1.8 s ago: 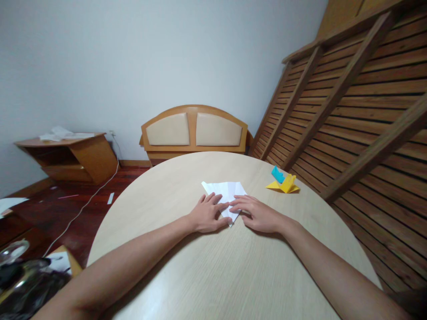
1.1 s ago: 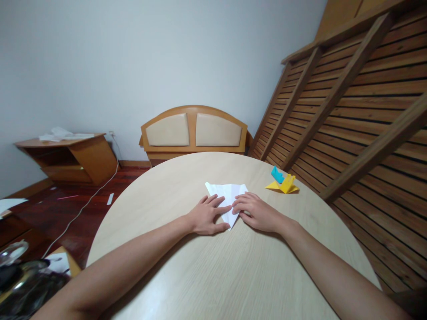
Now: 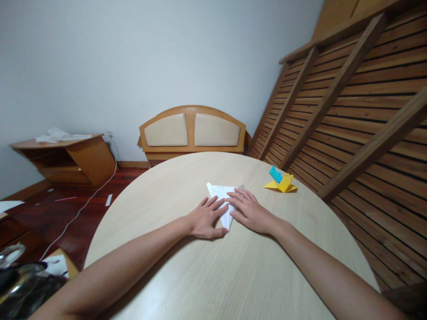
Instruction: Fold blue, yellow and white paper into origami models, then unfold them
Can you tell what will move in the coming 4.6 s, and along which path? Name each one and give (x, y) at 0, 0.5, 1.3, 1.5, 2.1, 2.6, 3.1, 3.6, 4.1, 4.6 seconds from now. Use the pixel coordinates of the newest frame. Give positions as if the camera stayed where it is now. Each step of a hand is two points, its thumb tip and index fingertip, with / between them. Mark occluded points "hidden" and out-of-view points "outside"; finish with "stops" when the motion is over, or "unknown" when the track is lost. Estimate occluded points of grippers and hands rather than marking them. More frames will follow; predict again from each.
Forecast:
left hand: (228, 235)/(231, 207) (228, 231)/(229, 203) (229, 227)/(230, 209) (228, 225)/(229, 209) (229, 225)/(233, 210) (224, 229)/(234, 222) (223, 232)/(229, 223) (222, 235)/(230, 222) (222, 236)/(228, 224) (222, 236)/(227, 225)
right hand: (231, 213)/(224, 201) (229, 213)/(223, 199) (240, 215)/(234, 213) (240, 214)/(235, 218) (242, 214)/(235, 219) (239, 215)/(236, 221) (230, 211)/(230, 210) (238, 226)/(234, 221) (233, 231)/(228, 237) (228, 231)/(226, 236)

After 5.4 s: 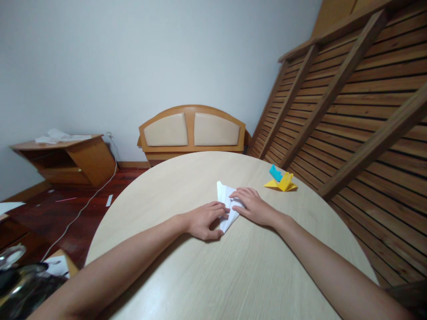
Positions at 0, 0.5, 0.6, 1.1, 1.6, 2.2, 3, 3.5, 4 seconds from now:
white origami paper: (230, 204) (231, 204) (231, 204) (231, 204) (231, 204) (231, 204) (219, 204) stops
left hand: (222, 236)/(229, 222) (222, 237)/(228, 220) (222, 237)/(228, 220) (222, 236)/(228, 221) (222, 236)/(228, 223) (223, 236)/(229, 221) (231, 234)/(228, 230) (227, 238)/(238, 224) (228, 243)/(238, 224)
right hand: (233, 208)/(229, 200) (233, 206)/(230, 200) (233, 206)/(230, 200) (235, 206)/(230, 198) (235, 207)/(230, 199) (232, 212)/(228, 200) (236, 219)/(232, 211) (237, 207)/(233, 208) (237, 205)/(235, 205)

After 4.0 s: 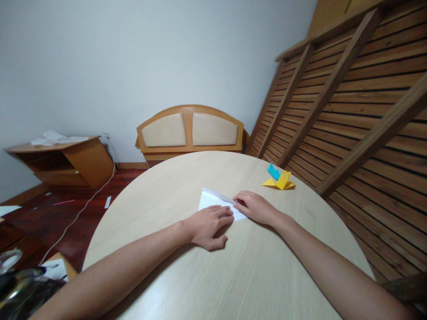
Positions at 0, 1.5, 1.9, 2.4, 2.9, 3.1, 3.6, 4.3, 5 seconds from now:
left hand: (226, 243)/(236, 224) (227, 243)/(232, 223) (231, 244)/(232, 222) (234, 243)/(233, 223) (232, 239)/(234, 219) (231, 239)/(234, 221) (228, 231)/(231, 221) (217, 217)/(225, 207) (221, 210)/(224, 197)
right hand: (235, 204)/(233, 205) (235, 204)/(231, 200) (237, 206)/(233, 205) (240, 209)/(234, 210) (242, 211)/(235, 215) (246, 214)/(240, 220) unknown

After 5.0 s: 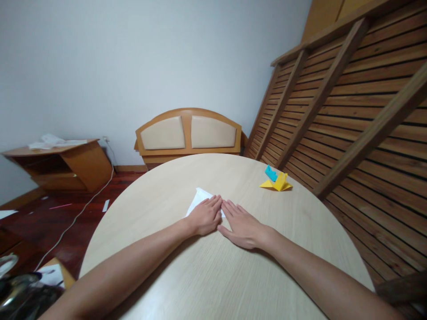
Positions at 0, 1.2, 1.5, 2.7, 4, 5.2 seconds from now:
left hand: (220, 211)/(223, 199) (221, 213)/(219, 199) (220, 212)/(218, 198) (216, 214)/(218, 212) (218, 217)/(214, 212) (215, 213)/(217, 213)
right hand: (217, 227)/(221, 205) (242, 225)/(250, 223) (238, 213)/(240, 209) (236, 213)/(226, 215) (235, 211)/(225, 208) (229, 208)/(220, 206)

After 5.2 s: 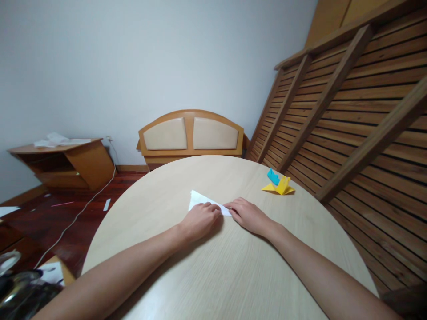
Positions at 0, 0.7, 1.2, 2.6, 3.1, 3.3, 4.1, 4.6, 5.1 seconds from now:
white origami paper: (212, 204) (213, 202) (214, 210) (213, 214) stops
left hand: (216, 215)/(219, 216) (218, 212)/(221, 204) (217, 214)/(220, 203) (217, 208)/(220, 204) (217, 209)/(221, 203) (215, 208)/(217, 204) (216, 217)/(218, 214) (214, 217)/(215, 221) (213, 222)/(220, 224)
right hand: (230, 211)/(222, 208) (228, 220)/(221, 213) (226, 235)/(221, 235) (216, 238)/(215, 239) (217, 253)/(212, 231) (217, 250)/(215, 232) (231, 218)/(230, 219) (231, 217)/(228, 220) (228, 221)/(223, 221)

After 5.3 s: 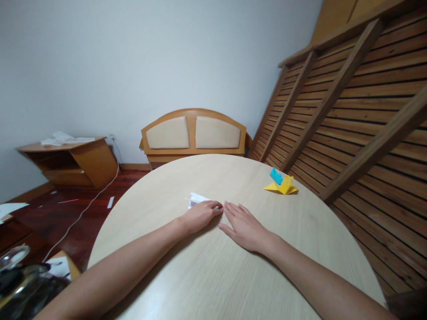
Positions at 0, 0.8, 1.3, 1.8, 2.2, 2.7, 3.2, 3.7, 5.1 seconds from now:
white origami paper: (208, 203) (211, 204) (212, 203) (211, 203) (209, 203) (223, 199) (232, 204) (232, 212) (231, 212)
left hand: (219, 215)/(226, 214) (220, 224)/(219, 207) (221, 226)/(222, 207) (221, 225)/(224, 209) (223, 226)/(224, 210) (225, 222)/(225, 214) (223, 234)/(228, 221) (217, 221)/(224, 222) (217, 214)/(223, 210)
right hand: (220, 225)/(221, 209) (241, 214)/(234, 215) (244, 211)/(242, 214) (241, 211)/(241, 215) (240, 215)/(240, 217) (239, 225)/(231, 228) (237, 216)/(229, 213) (238, 218)/(230, 209) (239, 210)/(239, 215)

